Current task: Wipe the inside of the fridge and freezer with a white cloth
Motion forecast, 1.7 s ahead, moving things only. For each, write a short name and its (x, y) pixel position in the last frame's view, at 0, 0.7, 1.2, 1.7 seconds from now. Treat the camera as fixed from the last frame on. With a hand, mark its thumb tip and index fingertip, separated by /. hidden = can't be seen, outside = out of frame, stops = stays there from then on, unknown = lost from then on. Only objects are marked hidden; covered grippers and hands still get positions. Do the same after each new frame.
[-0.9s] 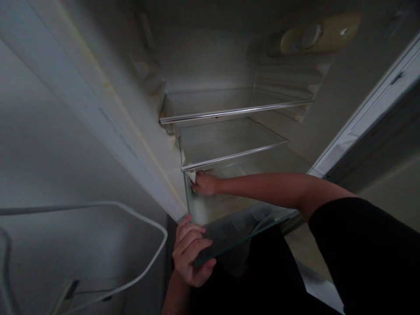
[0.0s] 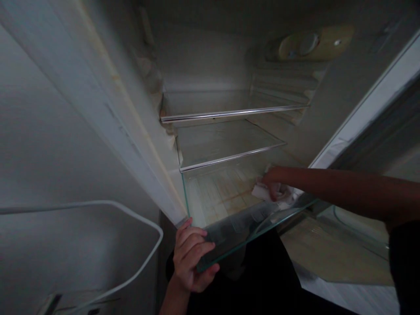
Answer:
white cloth: (274, 192) (270, 196) (263, 201) (323, 194)
green-edged glass shelf: (236, 206) (235, 203) (230, 201) (230, 161)
left hand: (216, 264)/(215, 248) (215, 261)/(214, 246) (254, 253)/(271, 247) (254, 202)/(249, 182)

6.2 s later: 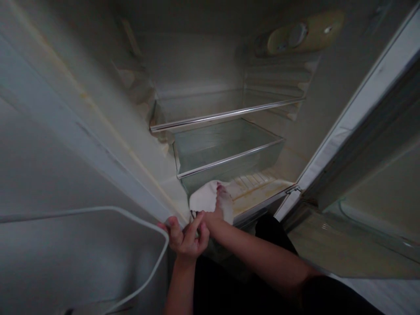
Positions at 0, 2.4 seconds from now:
left hand: (201, 223)/(201, 213) (191, 226)/(192, 222)

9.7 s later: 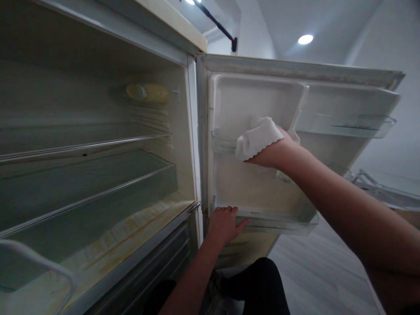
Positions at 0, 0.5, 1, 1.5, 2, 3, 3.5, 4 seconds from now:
white cloth: hidden (227, 137) (273, 144) (239, 150) (235, 144) (226, 139) (266, 141) (239, 115)
fridge door with clear bins: (289, 144) (289, 147) (286, 146) (288, 146) (287, 148) (285, 146) (282, 145) (278, 148)

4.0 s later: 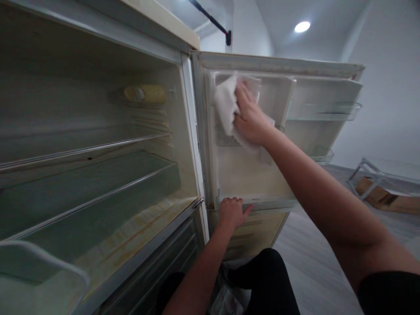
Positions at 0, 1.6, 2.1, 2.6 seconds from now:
white cloth: (235, 109) (223, 125) (224, 128) hidden
fridge door with clear bins: (276, 140) (285, 141) (287, 144) (288, 145)
left hand: (255, 206)/(240, 206) (250, 213)/(237, 213) stops
right hand: (234, 117)/(227, 98) (233, 138)/(219, 128) (233, 136)/(241, 131) unknown

